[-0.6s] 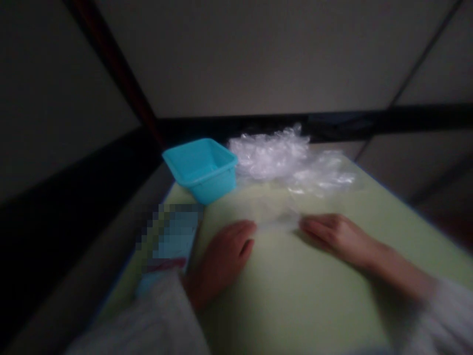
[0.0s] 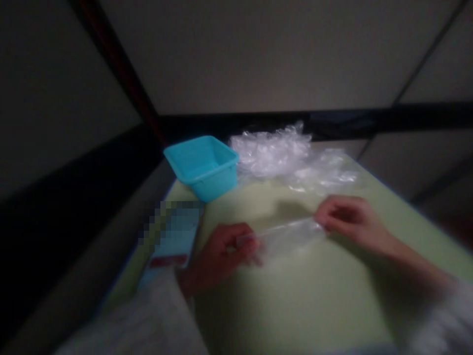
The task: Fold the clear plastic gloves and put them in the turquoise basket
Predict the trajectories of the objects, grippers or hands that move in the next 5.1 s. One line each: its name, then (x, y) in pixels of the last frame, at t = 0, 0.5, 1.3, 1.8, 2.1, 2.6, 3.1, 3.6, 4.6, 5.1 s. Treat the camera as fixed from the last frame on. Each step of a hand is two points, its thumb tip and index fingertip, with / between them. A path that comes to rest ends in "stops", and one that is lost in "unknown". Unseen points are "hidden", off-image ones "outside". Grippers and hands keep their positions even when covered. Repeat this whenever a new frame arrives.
clear plastic glove: (285, 239) (279, 252) (277, 237) (280, 237) (278, 239) (275, 242) (282, 243) (283, 246) (277, 247) (276, 246)
left hand: (259, 243)/(256, 255) (250, 224)/(246, 223) (245, 224)/(245, 218) (252, 234)/(256, 235) (252, 233)/(255, 235) (250, 231)/(253, 233) (285, 258)/(278, 221) (297, 268)/(280, 222) (274, 276)/(269, 226) unknown
right hand: (316, 220)/(320, 225) (299, 218)/(308, 223) (322, 253)/(335, 262) (296, 250)/(281, 207) unknown

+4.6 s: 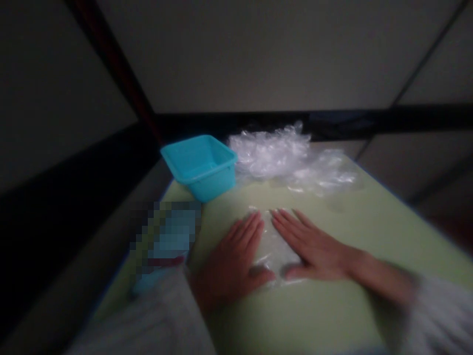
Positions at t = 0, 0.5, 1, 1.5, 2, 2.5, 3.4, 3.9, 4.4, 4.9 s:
right hand: (286, 281)/(272, 220) (291, 272)/(279, 214) unknown

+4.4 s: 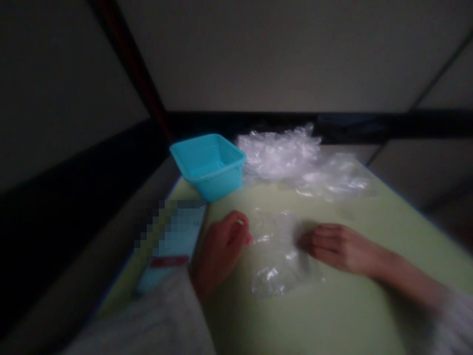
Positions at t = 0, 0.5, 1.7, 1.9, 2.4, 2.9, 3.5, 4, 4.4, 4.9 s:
clear plastic glove: (279, 253) (275, 245) (272, 227) stops
smartphone with lit screen: (174, 246) (174, 246) (174, 246) (174, 246) (174, 246) (174, 246) (174, 246) (174, 246) (163, 239) (155, 241)
left hand: (247, 225)/(250, 230) (245, 225)/(246, 223) (238, 223)/(241, 213) (239, 223)/(242, 213) (245, 228)/(249, 220) (304, 254)/(283, 217) (274, 244)/(261, 215) (243, 237)/(231, 216) (231, 233)/(219, 214) (228, 223)/(219, 207)
right hand: (314, 255)/(306, 256) (312, 250)/(303, 249) (301, 223)/(299, 208) (301, 222)/(297, 209) (285, 243)/(281, 212) stops

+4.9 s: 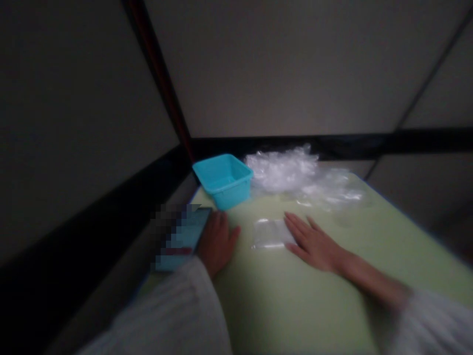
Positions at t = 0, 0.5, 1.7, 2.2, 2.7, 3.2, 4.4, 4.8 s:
left hand: (238, 229)/(231, 215) (267, 256)/(275, 251) (279, 290)/(287, 249) (278, 288)/(286, 246) (260, 241)/(266, 226) (266, 255)/(273, 231) (271, 267)/(275, 236) (272, 269)/(273, 234)
right hand: (287, 246)/(284, 221) (300, 228)/(294, 215) (303, 261)/(307, 267) (307, 268)/(304, 274) (294, 268)/(278, 250) (298, 270)/(290, 261) (299, 263)/(302, 270) (299, 261)/(299, 267)

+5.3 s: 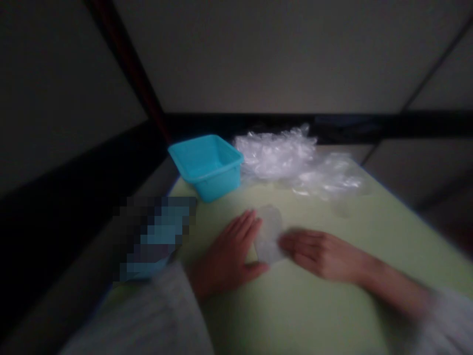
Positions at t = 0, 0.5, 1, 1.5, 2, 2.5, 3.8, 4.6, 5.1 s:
clear plastic glove: (269, 234) (272, 233) (274, 232) (275, 233) (272, 224) (269, 228) (271, 232) stops
left hand: (264, 267)/(263, 222) (261, 260)/(266, 231) (260, 244)/(266, 247) (260, 245)/(264, 247) (259, 238)/(248, 203) (258, 237)/(248, 204) (269, 259)/(273, 228) (263, 259)/(267, 222) (259, 241)/(264, 236)
right hand: (294, 261)/(288, 259) (296, 256)/(292, 259) (296, 267)/(291, 257) (292, 239)/(299, 245) (286, 224)/(290, 210) (269, 265)/(267, 221) (268, 271)/(266, 221) (288, 244)/(281, 240) (292, 235)/(287, 238)

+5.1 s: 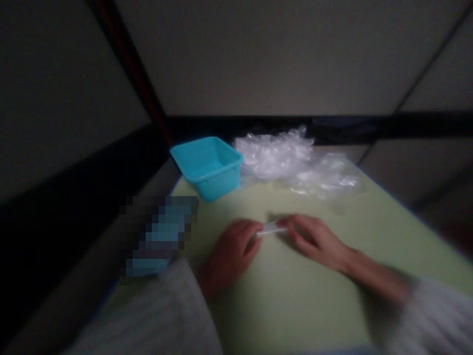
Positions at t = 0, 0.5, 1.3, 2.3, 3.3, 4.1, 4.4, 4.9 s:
clear plastic glove: (271, 229) (275, 240) (276, 239) (276, 232) (284, 229) (287, 230) (312, 218) (276, 206)
turquoise plastic basket: (208, 168) (208, 168) (208, 168) (208, 168) (208, 168) (209, 157) (237, 164) (293, 206)
left hand: (259, 238)/(263, 233) (266, 239)/(265, 246) (264, 237)/(261, 245) (262, 234)/(257, 244) (256, 227)/(256, 226) (206, 190)/(217, 185) (225, 214)/(237, 206) (259, 265)/(272, 253)
right hand: (289, 232)/(285, 235) (281, 239)/(286, 236) (281, 235)/(288, 238) (287, 226)/(286, 227) (286, 233)/(284, 226) (290, 231)/(288, 225) (316, 215)/(311, 209) (288, 202)/(280, 196)

